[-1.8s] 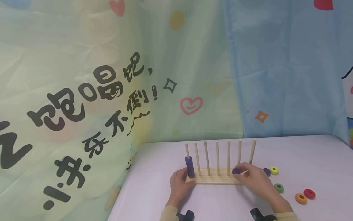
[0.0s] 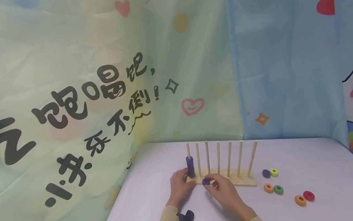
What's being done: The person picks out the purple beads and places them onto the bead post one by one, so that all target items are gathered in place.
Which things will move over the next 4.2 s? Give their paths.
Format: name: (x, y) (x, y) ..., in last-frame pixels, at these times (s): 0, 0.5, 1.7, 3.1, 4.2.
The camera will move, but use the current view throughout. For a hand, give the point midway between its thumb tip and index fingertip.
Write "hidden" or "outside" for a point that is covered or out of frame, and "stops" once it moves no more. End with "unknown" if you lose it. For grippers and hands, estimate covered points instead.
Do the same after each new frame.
purple wooden bead: (206, 182) (200, 181) (194, 159) (188, 141) (189, 156)
right hand: (208, 180) (202, 178) (198, 158) (191, 141) (191, 144)

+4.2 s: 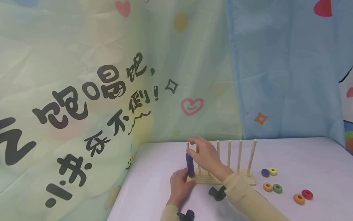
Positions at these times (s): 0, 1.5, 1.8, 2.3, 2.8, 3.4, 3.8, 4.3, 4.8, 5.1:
right hand: (191, 144) (212, 164) (215, 167) (224, 166) (238, 164) (253, 167) (262, 168) (270, 167) (267, 167) (266, 168)

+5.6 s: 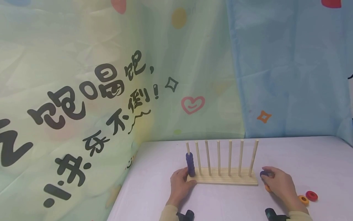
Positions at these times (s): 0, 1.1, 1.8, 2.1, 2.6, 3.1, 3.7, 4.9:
purple wooden bead: (264, 174) (264, 170) (261, 168) (261, 165) (256, 166) (252, 168) (236, 171) (207, 180)
right hand: (265, 170) (262, 167) (261, 166) (261, 163) (257, 165) (251, 166) (237, 169) (210, 178)

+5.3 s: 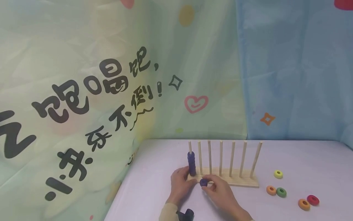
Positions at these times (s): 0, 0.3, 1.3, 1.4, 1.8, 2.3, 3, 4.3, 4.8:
purple wooden bead: (204, 182) (200, 177) (195, 152) (194, 151) (193, 143) (189, 141) (189, 139) (190, 151) (190, 151)
right hand: (206, 180) (204, 175) (199, 152) (198, 150) (196, 142) (193, 139) (192, 139) (195, 142) (196, 145)

